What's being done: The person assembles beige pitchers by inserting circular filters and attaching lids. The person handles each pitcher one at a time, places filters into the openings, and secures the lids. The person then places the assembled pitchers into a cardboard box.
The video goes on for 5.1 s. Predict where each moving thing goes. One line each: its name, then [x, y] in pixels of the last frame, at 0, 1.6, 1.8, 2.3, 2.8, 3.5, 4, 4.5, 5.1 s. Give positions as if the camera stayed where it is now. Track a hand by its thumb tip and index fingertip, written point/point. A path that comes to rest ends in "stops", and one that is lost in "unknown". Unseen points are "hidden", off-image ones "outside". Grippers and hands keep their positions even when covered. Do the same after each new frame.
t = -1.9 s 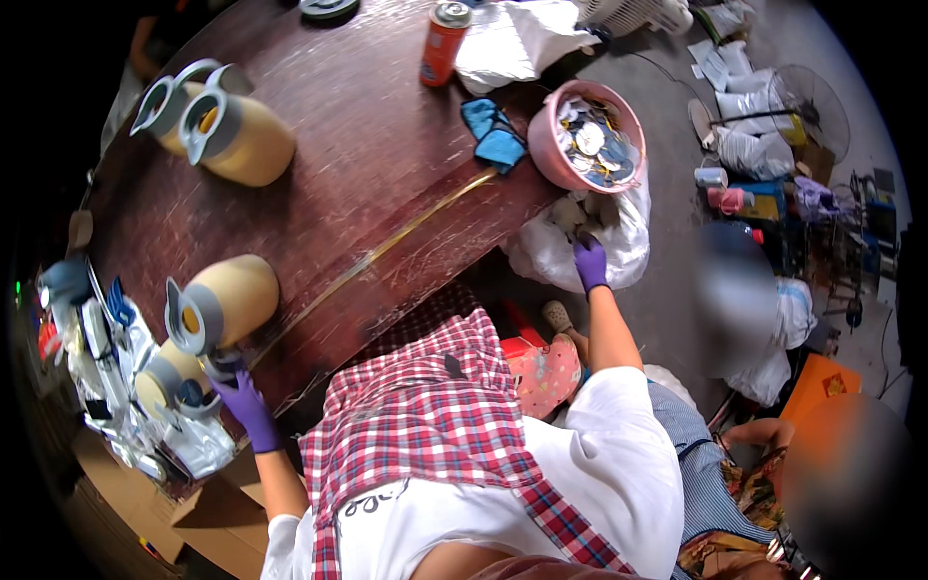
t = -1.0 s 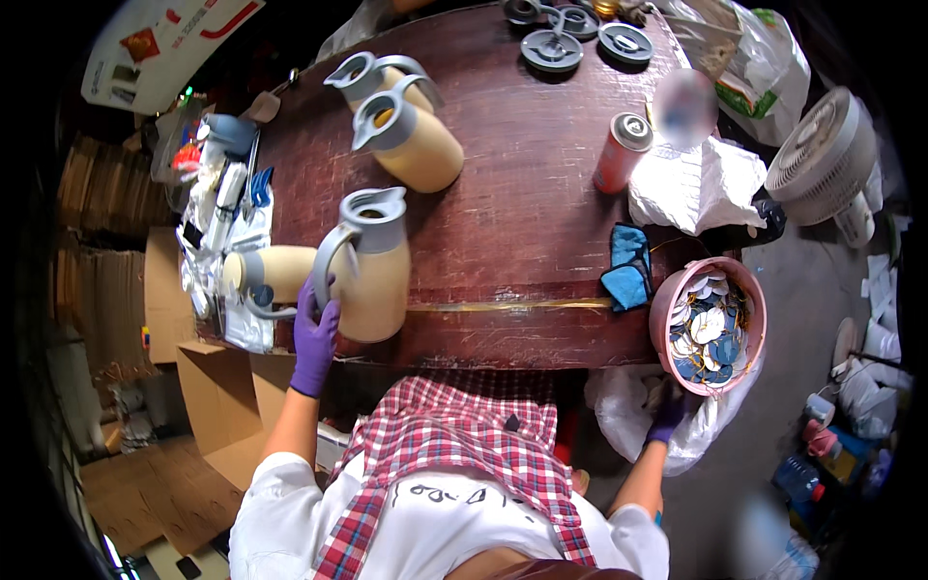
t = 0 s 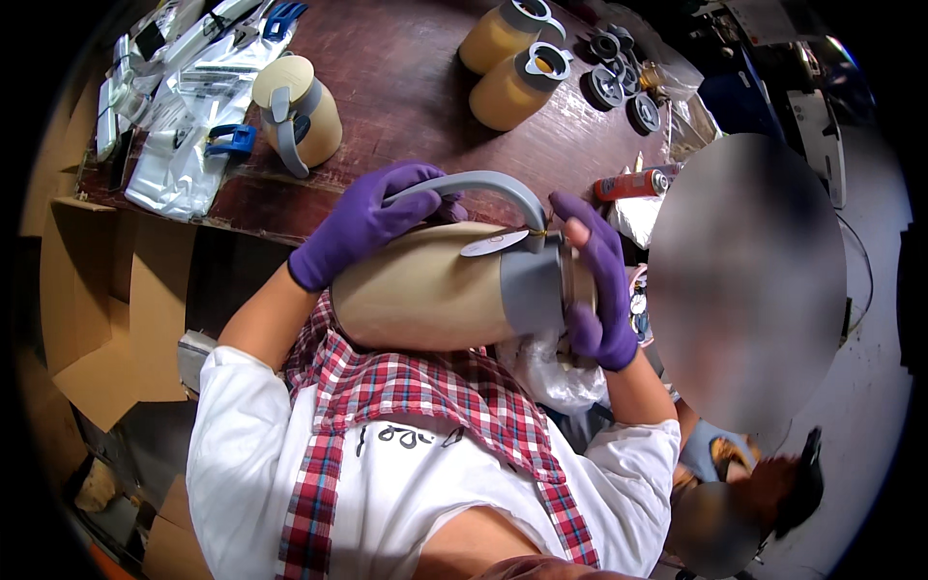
beige pitcher with grey handle: [442, 284] [237, 226] [234, 187] [277, 168] stops
beige pitcher with grey handle: [515, 88] [515, 88] [510, 87] [490, 156] [517, 192] stops
round beige lid: [577, 283] [163, 176] [188, 148] [273, 136] stops
round tag with gold string: hidden hidden hidden hidden hidden [623, 276] [427, 249] [467, 224] [506, 228]
left hand: [440, 203]/[451, 199] [232, 286]/[211, 259] [248, 241]/[225, 227] [270, 222]/[257, 216] [354, 236]/[346, 216] [573, 283]/[573, 275] [396, 181]/[412, 188] [435, 208]/[441, 208] [457, 176]/[467, 189]
right hand: [562, 297]/[564, 219] [445, 163]/[447, 140] [517, 92]/[545, 69] [514, 155]/[509, 146] [637, 287]/[639, 285] [623, 289]/[618, 275] [453, 255]/[448, 249] [474, 235]/[475, 229] [506, 242]/[509, 235]

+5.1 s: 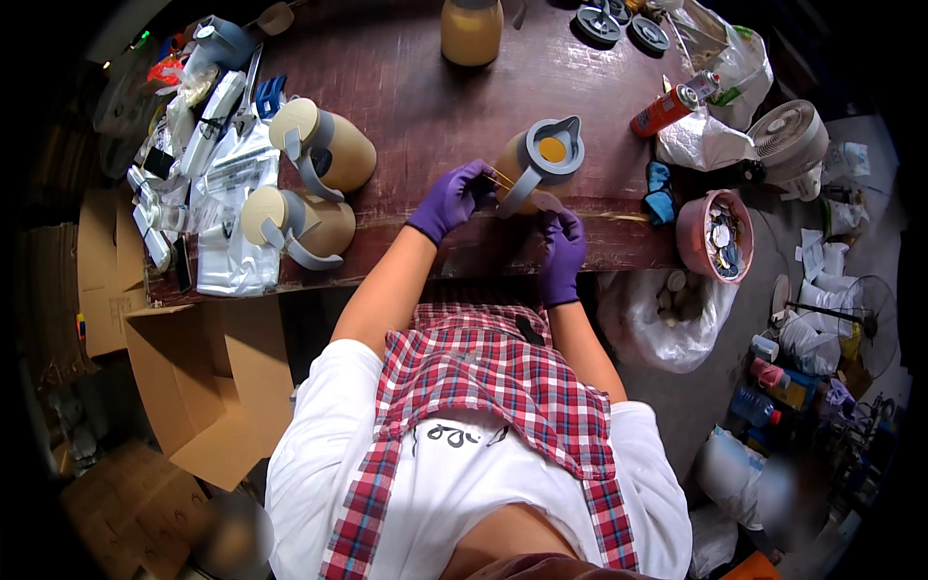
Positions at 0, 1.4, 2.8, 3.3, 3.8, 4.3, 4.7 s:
beige pitcher with grey handle: [538, 167] [499, 181] [307, 192] [380, 224] [469, 311] [459, 301] [434, 294]
round beige lid: hidden hidden hidden [609, 225] [566, 286] [559, 270] [510, 251]
round tag with gold string: [544, 202] [477, 191] hidden hidden hidden hidden hidden
left hand: [474, 168]/[490, 177] [431, 220]/[425, 189] [301, 274]/[296, 243] [345, 234]/[329, 208] [427, 264]/[431, 237] [447, 265]/[437, 236] [400, 245]/[402, 229]
right hand: [549, 215]/[550, 207] [508, 201]/[505, 189] [632, 328]/[655, 316] [621, 268]/[629, 213] [589, 278]/[537, 218] [534, 224]/[489, 165] [503, 220]/[458, 194]

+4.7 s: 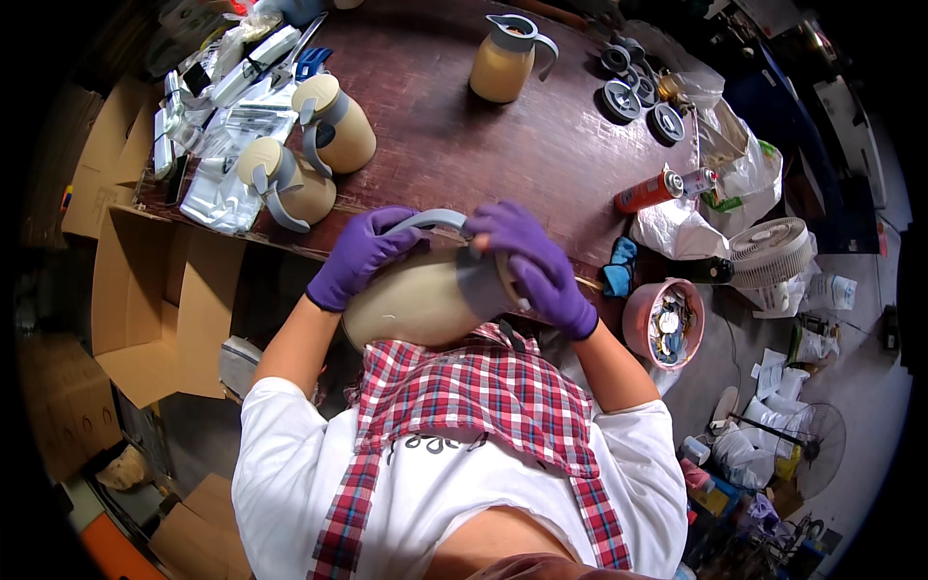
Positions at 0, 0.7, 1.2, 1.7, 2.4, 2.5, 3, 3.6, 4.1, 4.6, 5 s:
beige pitcher with grey handle: [428, 294] [458, 232] [390, 116] [384, 92] stops
beige pitcher with grey handle: [503, 62] [503, 62] [503, 62] [508, 71] [528, 252] [530, 255] [561, 251] stops
round beige lid: [512, 275] [527, 180] [381, 67] [372, 54] stops
round tag with gold string: hidden hidden hidden hidden hidden hidden hidden [678, 326] [656, 321] [517, 316] [511, 271]
left hand: [427, 240]/[428, 228] [431, 194]/[420, 160] [397, 251]/[401, 244] [393, 263]/[398, 248] [469, 216]/[475, 190] [468, 222]/[467, 193] [454, 249]/[436, 194] [488, 260]/[483, 220] [643, 300]/[641, 325] [472, 270]/[481, 266] [501, 222]/[506, 216]
right hand: [520, 248]/[492, 216] [509, 192]/[512, 151] [369, 74]/[383, 46] [533, 81]/[539, 65] [626, 356]/[628, 343] [614, 379]/[615, 369] [630, 360]/[635, 356] [680, 326]/[688, 327] [664, 323]/[666, 320] [530, 322]/[530, 310] [515, 279]/[520, 276]

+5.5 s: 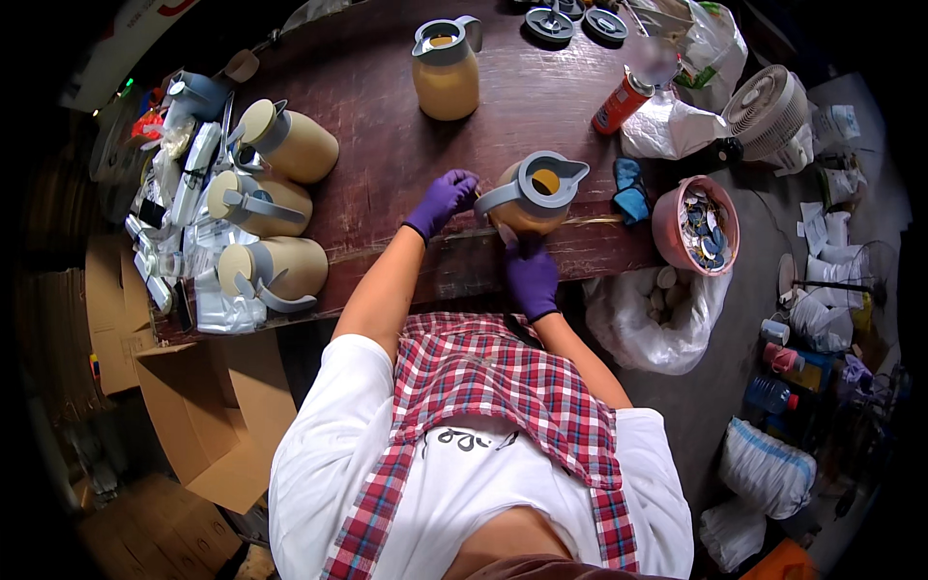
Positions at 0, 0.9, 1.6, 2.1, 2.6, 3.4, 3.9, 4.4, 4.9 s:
beige pitcher with grey handle: [534, 197] [534, 197] [483, 207] [440, 208] [408, 215] [473, 282] [394, 343] [346, 272] [351, 359]
round beige lid: hidden hidden hidden hidden hidden [551, 221] [374, 372] [378, 287] hidden
round tag with gold string: [506, 233] [484, 219] [464, 197] hidden hidden hidden hidden hidden hidden
left hand: [474, 182]/[477, 182] [471, 231]/[490, 203] [444, 193]/[476, 172] [371, 235]/[364, 211] [354, 264]/[347, 250] [460, 266]/[445, 233] [389, 322]/[382, 280] [396, 290]/[384, 259] [374, 303]/[384, 261]
right hand: [511, 243]/[520, 239] [493, 217]/[502, 204] [489, 226]/[487, 212] [564, 249]/[564, 233] [648, 286]/[654, 284] [569, 252]/[582, 208] [441, 368]/[380, 311] [431, 230]/[438, 184] [385, 380]/[332, 364]

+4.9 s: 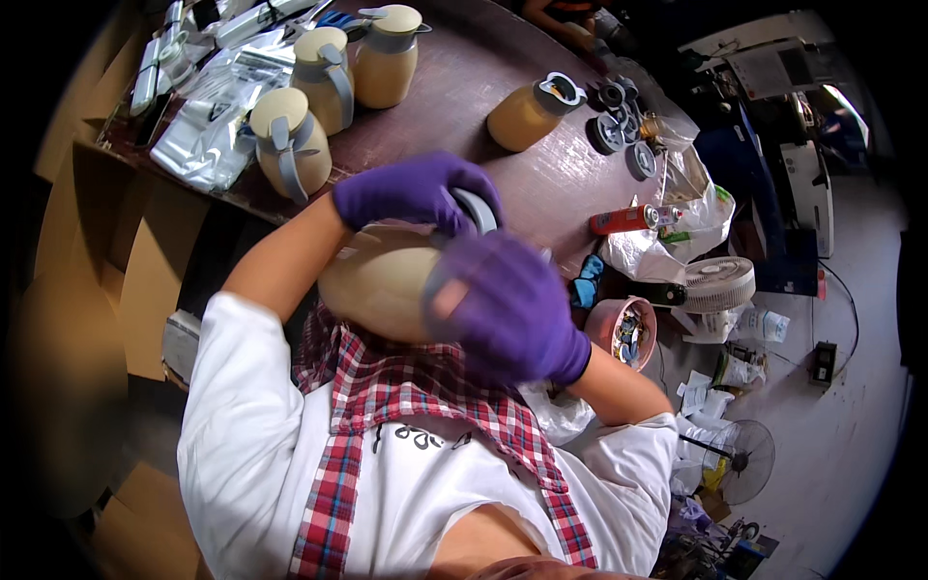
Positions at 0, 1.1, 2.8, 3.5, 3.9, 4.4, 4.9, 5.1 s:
beige pitcher with grey handle: [403, 283] [423, 250] [409, 144] stops
beige pitcher with grey handle: [531, 113] [531, 113] [531, 113] [472, 203] [484, 199] stops
round beige lid: hidden [515, 230] [403, 111] stops
round tag with gold string: hidden hidden hidden hidden [596, 293] [501, 278] [531, 212] [502, 216]
left hand: [473, 250]/[495, 225] [495, 249]/[493, 220] [335, 164]/[319, 132] [497, 218]/[512, 219] [577, 300]/[578, 296] [469, 275]/[484, 273] [460, 238]/[470, 232] [468, 229]/[479, 221]
right hand: [473, 316]/[454, 275] [530, 216]/[511, 205] [626, 351]/[626, 352] [658, 353]/[661, 349] [602, 297]/[588, 290] [513, 282]/[502, 275] [537, 215]/[532, 207] [513, 221]/[512, 214]

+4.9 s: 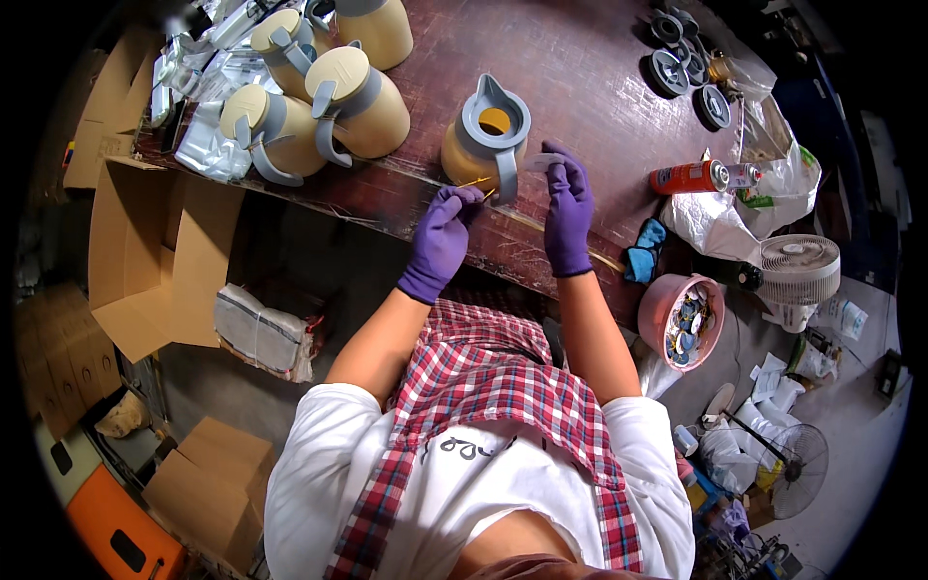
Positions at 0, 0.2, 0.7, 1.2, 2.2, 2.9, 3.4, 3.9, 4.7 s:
beige pitcher with grey handle: [484, 142] [484, 142] [484, 142] [477, 140] [428, 157] [433, 152] [408, 158] [440, 292] [448, 292]
round beige lid: hidden hidden hidden hidden hidden hidden [600, 368] [529, 313] [529, 337]
round tag with gold string: [542, 162] [491, 170] [475, 167] [428, 137] hidden hidden hidden hidden [464, 297]
left hand: [452, 199]/[463, 191] [451, 189]/[462, 178] [465, 184]/[475, 166] [411, 116]/[407, 92] [408, 185]/[391, 176] [399, 189]/[383, 161] [375, 208]/[373, 189] [408, 259]/[412, 229] [452, 245]/[454, 232]
right hand: [551, 165]/[546, 156] [504, 175]/[501, 166] [485, 183]/[483, 161] [481, 183]/[494, 144] [598, 339]/[607, 335] [595, 341]/[609, 335] [591, 372]/[611, 360] [565, 297]/[555, 241] [542, 327]/[539, 277]

